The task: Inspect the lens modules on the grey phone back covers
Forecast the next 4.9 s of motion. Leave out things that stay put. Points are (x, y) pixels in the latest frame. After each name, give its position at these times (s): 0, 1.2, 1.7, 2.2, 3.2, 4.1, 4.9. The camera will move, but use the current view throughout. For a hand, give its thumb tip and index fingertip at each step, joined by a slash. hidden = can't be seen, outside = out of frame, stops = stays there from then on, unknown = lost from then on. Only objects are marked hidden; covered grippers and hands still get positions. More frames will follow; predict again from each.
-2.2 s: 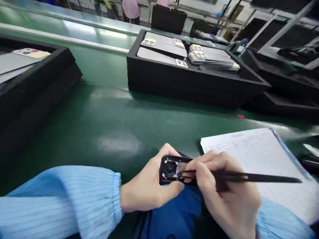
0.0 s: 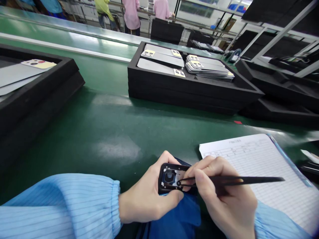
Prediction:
black tweezers: (231, 181) (215, 157) (221, 159) (270, 203) (240, 209) (233, 190) (227, 183)
phone back cover with blue film: (172, 212) (177, 215) (177, 215) (179, 213) (178, 210) stops
stack of blue-filmed phone back covers: (160, 219) (168, 216) (168, 216) (174, 210) (172, 206) (170, 211) (168, 212)
left hand: (186, 195)/(179, 178) (185, 194)/(179, 176) (185, 193)/(179, 176) (183, 196)/(185, 178) (183, 197)/(182, 178) (188, 187)/(183, 175) (185, 188)/(180, 177)
right hand: (195, 170)/(200, 185) (208, 144)/(207, 158) (210, 150)/(214, 165) (211, 191)/(212, 193) (210, 188)/(204, 200) (201, 174)/(197, 190) (199, 170)/(194, 187)

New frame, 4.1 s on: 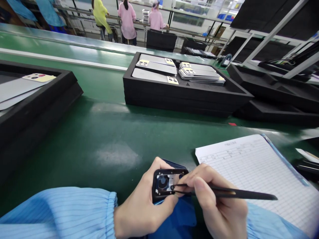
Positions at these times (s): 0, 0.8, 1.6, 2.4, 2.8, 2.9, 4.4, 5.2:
black tweezers: (224, 193) (219, 186) (218, 184) (216, 178) (221, 184) (219, 184) (215, 163) (219, 177)
left hand: (183, 192)/(178, 180) (180, 193)/(175, 182) (183, 193)/(175, 181) (182, 196)/(175, 179) (180, 196)/(176, 179) stops
right hand: (195, 178)/(191, 195) (193, 174)/(189, 191) (192, 175)/(187, 189) (195, 170)/(190, 186) (193, 174)/(188, 188) (191, 173)/(187, 187) (215, 143)/(213, 160) (193, 185)/(195, 180)

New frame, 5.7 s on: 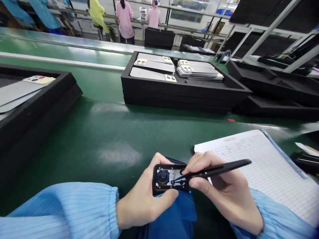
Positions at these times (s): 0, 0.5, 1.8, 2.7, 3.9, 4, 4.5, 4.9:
black tweezers: (212, 171) (208, 167) (199, 165) (211, 167) (210, 167) (210, 167) (211, 167) (225, 181)
left hand: (178, 192)/(174, 175) (179, 195)/(175, 176) (179, 194)/(173, 176) (179, 191)/(173, 173) (178, 191)/(172, 173) (178, 191)/(172, 173) (179, 190)/(173, 173) (180, 191)/(170, 169)
right hand: (190, 178)/(192, 176) (190, 174)/(193, 177) (192, 165)/(196, 174) (192, 170)/(195, 174) (190, 167)/(192, 172) (190, 167)/(192, 172) (191, 168)/(193, 173) (194, 182)/(199, 182)

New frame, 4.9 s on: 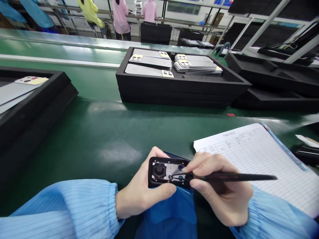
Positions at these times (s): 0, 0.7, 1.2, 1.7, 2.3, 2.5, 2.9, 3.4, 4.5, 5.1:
black tweezers: (223, 177) (222, 180) (214, 167) (210, 163) (211, 166) (211, 166) (210, 166) (208, 165) (189, 155) (198, 152)
phone back cover with blue film: (170, 204) (170, 204) (170, 205) (171, 205) (171, 205) (171, 205) (171, 205) (171, 206) (172, 220) (175, 224)
stack of blue-filmed phone back covers: (163, 211) (162, 213) (162, 213) (162, 212) (162, 213) (163, 213) (163, 213) (162, 213) (167, 231) (171, 233)
left hand: (178, 188)/(168, 167) (177, 184)/(167, 163) (180, 187)/(168, 166) (178, 187)/(167, 168) (180, 187)/(169, 167) (179, 187)/(168, 166) (179, 187)/(168, 166) (178, 187)/(168, 168) (180, 185)/(165, 166) (187, 198)/(167, 170)
right hand: (192, 179)/(197, 178) (194, 179)/(198, 183) (193, 172)/(195, 170) (190, 166)/(193, 166) (190, 172)/(192, 171) (189, 172)/(192, 171) (188, 172)/(192, 171) (186, 171)/(191, 170) (170, 171)/(188, 161) (185, 151)/(193, 157)

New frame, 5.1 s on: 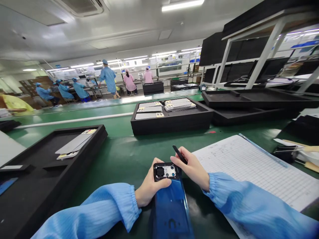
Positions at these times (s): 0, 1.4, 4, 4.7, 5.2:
black tweezers: (180, 155) (169, 186) hidden hidden hidden
stack of blue-filmed phone back covers: (168, 206) (159, 200) (167, 205) (166, 198) (168, 200)
left hand: (173, 180)/(164, 170) (173, 178)/(164, 169) (169, 176)/(162, 166) (166, 172)/(162, 170) (168, 172)/(164, 173)
right hand: (172, 156)/(179, 160) (168, 184)/(157, 173) outside (170, 177)/(170, 167) (175, 162)/(180, 173)

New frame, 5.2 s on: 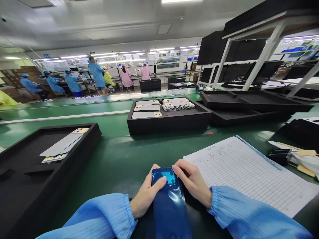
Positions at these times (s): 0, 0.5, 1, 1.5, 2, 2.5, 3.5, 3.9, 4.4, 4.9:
phone back cover with blue film: (168, 204) (171, 211) (169, 209) (196, 168) (179, 189) (182, 196) (187, 203) stops
stack of blue-filmed phone back covers: (166, 208) (168, 215) (168, 215) (167, 221) (164, 212) (159, 209) (160, 199) (161, 199) (156, 197) (155, 198)
phone back cover with blue film: hidden hidden hidden (169, 220) (166, 211) (160, 208) (165, 198) (166, 198) (173, 187) (167, 187)
left hand: (167, 178)/(162, 178) (166, 179)/(165, 184) (170, 189)/(163, 176) (169, 193)/(163, 178) (163, 192)/(161, 167) (155, 204)/(177, 201) (162, 185)/(168, 175) (158, 187)/(167, 180) (157, 185)/(165, 180) (160, 181)/(164, 174)
right hand: (173, 166)/(178, 178) (171, 171)/(184, 183) (170, 176)/(178, 178) (197, 144)/(198, 136) (172, 172)/(169, 178) (171, 178)/(164, 178) (167, 190)/(166, 177) (167, 188)/(166, 177) (176, 170)/(175, 169) (172, 171)/(177, 171)

